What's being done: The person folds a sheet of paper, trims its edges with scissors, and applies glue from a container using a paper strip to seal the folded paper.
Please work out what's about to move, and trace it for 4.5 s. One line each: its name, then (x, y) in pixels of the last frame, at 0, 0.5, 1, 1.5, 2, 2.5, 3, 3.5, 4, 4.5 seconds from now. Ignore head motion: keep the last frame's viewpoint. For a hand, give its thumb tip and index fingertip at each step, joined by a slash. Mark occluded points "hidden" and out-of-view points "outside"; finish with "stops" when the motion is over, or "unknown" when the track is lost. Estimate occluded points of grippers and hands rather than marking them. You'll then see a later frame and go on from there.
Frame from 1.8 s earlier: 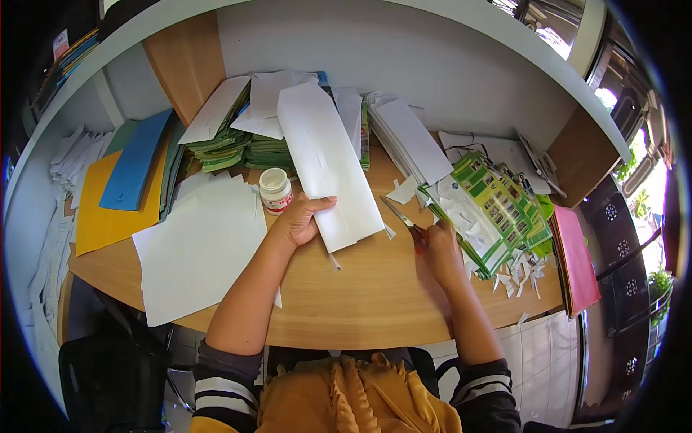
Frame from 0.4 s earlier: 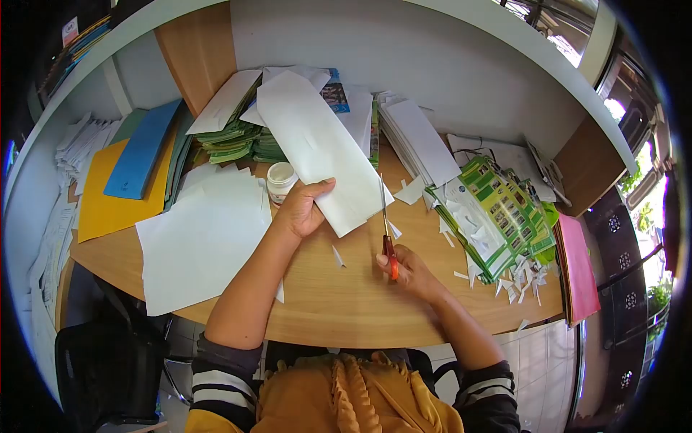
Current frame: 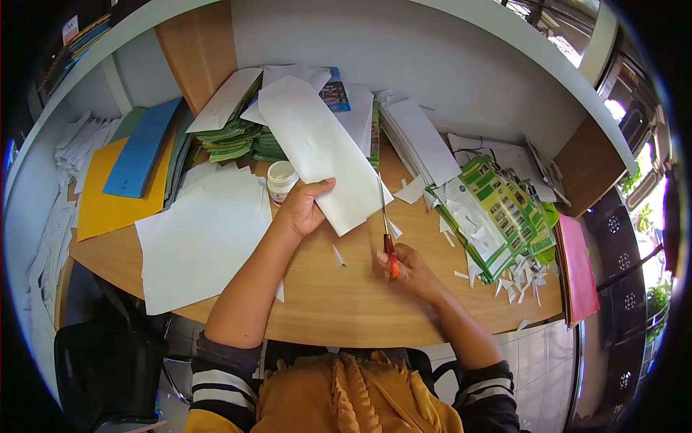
white folded paper envelope: (322, 153) (321, 153) (311, 149) (342, 159) (341, 159) (350, 164) (354, 161) (358, 159) (377, 167) (377, 189)
orange-handled scissors: (387, 238) (388, 237) (392, 258) (368, 268) (367, 266) (364, 268) (374, 274) (421, 211) (422, 214) (426, 210)
left hand: (332, 183)/(334, 167) (332, 185)/(334, 168) (312, 166)/(318, 159) (331, 177)/(343, 173) (333, 179)/(344, 176) (338, 183)/(349, 179) unknown
right hand: (378, 257)/(386, 268) (379, 256)/(388, 270) (392, 269)/(402, 276) (368, 293)/(382, 296) (368, 290)/(384, 295) (364, 292)/(382, 297) (379, 296)/(400, 294) (419, 224)/(432, 222) (423, 224)/(427, 219) (416, 257)/(420, 243)

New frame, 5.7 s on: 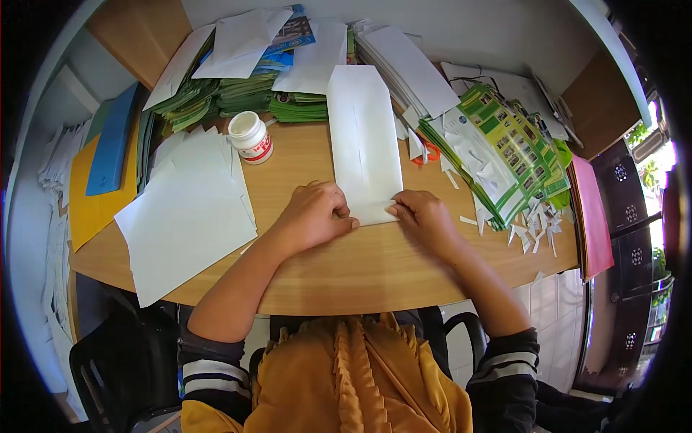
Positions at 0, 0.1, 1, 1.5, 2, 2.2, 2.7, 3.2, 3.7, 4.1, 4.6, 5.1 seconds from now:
white folded paper envelope: (364, 144) (365, 144) (364, 144) (366, 144) (366, 144) (366, 144) (377, 141) (389, 138) (366, 134) stops
orange-handled scissors: (421, 144) (421, 144) (421, 144) (421, 144) (421, 144) (421, 144) (421, 144) (421, 144) (421, 144) (421, 144) (421, 143) (455, 185)
left hand: (350, 225)/(337, 222) (351, 223)/(336, 223) (351, 218)/(333, 218) (350, 218)/(333, 218) (351, 217)/(333, 217) (351, 217)/(332, 216) (349, 210)/(328, 207) (367, 213)/(354, 188) (354, 186)/(351, 181) (348, 180)/(348, 181) (349, 190)/(350, 187) (350, 187)/(352, 186)
right hand: (394, 211)/(397, 208) (394, 209)/(397, 205) (391, 213)/(392, 201) (364, 245)/(362, 228) (380, 245)/(382, 224) (393, 243)/(395, 223) (412, 225)/(416, 213) (401, 209)/(403, 201) (411, 162)/(407, 154) (435, 142)/(436, 134) (424, 157)/(430, 157) (464, 197)/(473, 203)

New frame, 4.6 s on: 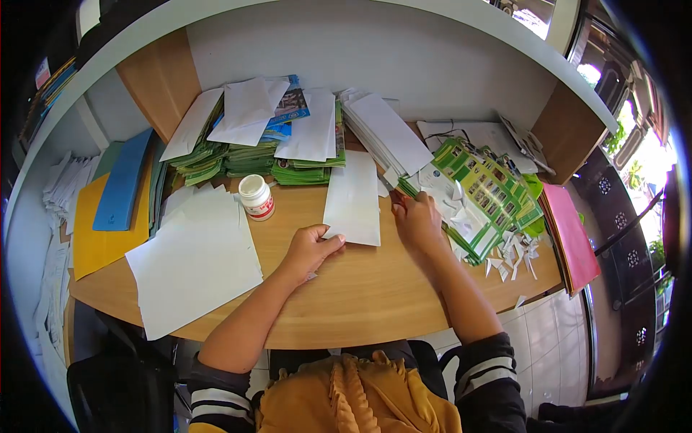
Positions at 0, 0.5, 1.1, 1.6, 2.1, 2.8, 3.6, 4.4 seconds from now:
white folded paper envelope: (354, 197) (350, 196) (352, 207) stops
orange-handled scissors: (398, 198) (426, 230) (414, 250) (426, 251) (402, 263) (401, 263) (389, 261) (425, 234)
left hand: (341, 241)/(341, 239) (341, 238)/(343, 238) (343, 247)/(343, 246) (342, 253)/(344, 248) (343, 256)/(344, 254) (343, 255)/(343, 256) (343, 258)/(344, 260) (339, 259)/(334, 258)
right hand: (402, 210)/(408, 209) (439, 240)/(448, 244) (435, 264)/(439, 265) (434, 277)/(447, 265) (414, 294)/(432, 273) (413, 288)/(433, 273) (400, 286)/(420, 270) (422, 238)/(437, 239)

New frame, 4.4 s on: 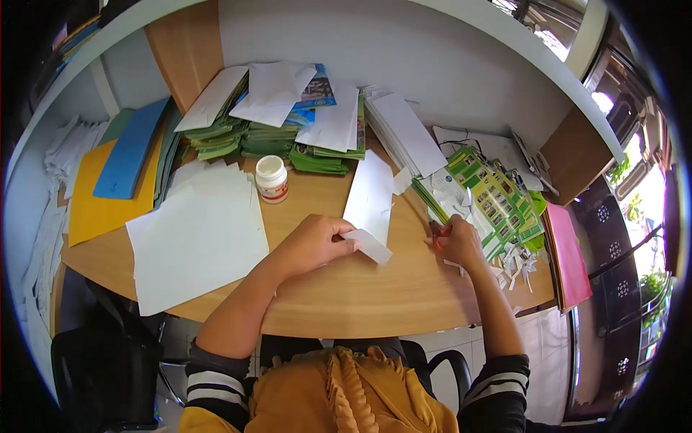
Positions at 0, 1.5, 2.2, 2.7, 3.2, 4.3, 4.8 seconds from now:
white folded paper envelope: (370, 201) (316, 151) (356, 147) (348, 156) (335, 156) (336, 156) (338, 151)
small white paper strip: hidden hidden hidden hidden (465, 236) (464, 193) (399, 206)
left hand: (354, 249)/(348, 248) (307, 270)/(322, 252) (342, 232)/(346, 216) (334, 229)/(336, 206) (335, 234)/(335, 208) (335, 235)/(334, 209) (345, 226)/(347, 202)
right hand: (431, 238)/(445, 241) (384, 210)/(387, 207) (331, 226)/(329, 216) (468, 218)/(468, 215) (479, 240)/(480, 239) (467, 190)/(464, 193) (406, 205)/(406, 200)

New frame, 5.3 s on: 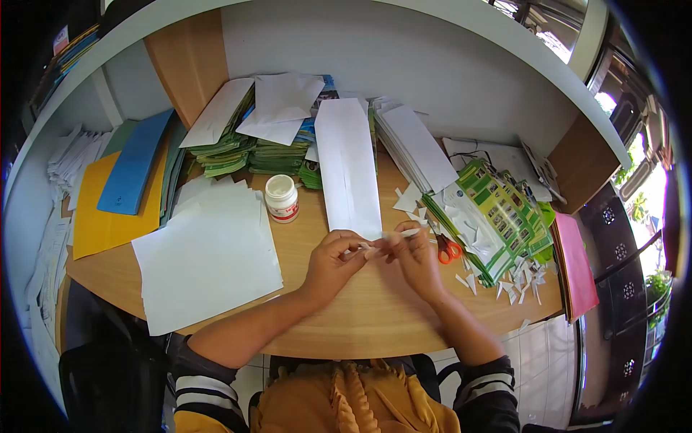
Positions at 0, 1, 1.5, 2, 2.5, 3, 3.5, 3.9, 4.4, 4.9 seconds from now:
small white paper strip: (384, 240) (368, 238) (283, 182) (324, 202) (372, 225) (356, 252) (371, 249) (361, 254) (371, 243) (365, 242)
left hand: (367, 255)/(367, 246) (360, 244)/(365, 233) (342, 249)/(351, 241) (343, 249)/(350, 245) (340, 247)/(347, 242) (337, 248)/(349, 245) (335, 247)/(349, 245) stops
right hand: (397, 234)/(400, 229) (382, 242)/(378, 232) (290, 178)/(288, 177) (287, 174)/(288, 173) (386, 230)/(384, 228) (371, 254)/(366, 249) (386, 253)/(378, 249) (373, 255)/(365, 251) (382, 251)/(374, 245) (378, 252)/(370, 246)

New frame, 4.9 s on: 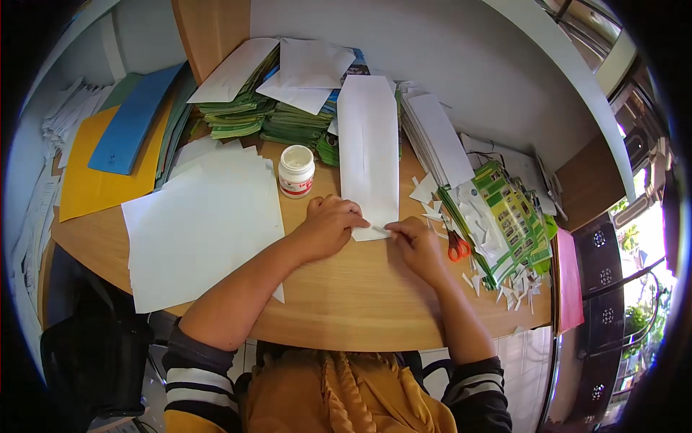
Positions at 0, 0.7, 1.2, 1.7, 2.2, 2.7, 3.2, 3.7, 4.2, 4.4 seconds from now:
small white paper strip: (381, 229) (375, 246) (385, 233) (393, 228) (383, 237) (407, 222) (379, 221) (391, 221) (365, 234) (373, 232)
left hand: (347, 225)/(362, 228) (348, 226)/(362, 224) (347, 226)/(361, 224) (348, 226)/(362, 224) (348, 228)/(362, 224) (357, 232)/(366, 213) (355, 219)/(359, 198) (363, 258)/(366, 243) (358, 264)/(363, 244) (359, 265)/(363, 244)
right hand: (393, 241)/(385, 234) (393, 245)/(382, 240) (402, 238)/(392, 232) (411, 237)/(401, 229) (399, 242)/(390, 235) (414, 227)/(406, 226) (387, 225)/(381, 219) (400, 226)/(390, 222) (377, 237)/(369, 233) (387, 234)/(382, 229)

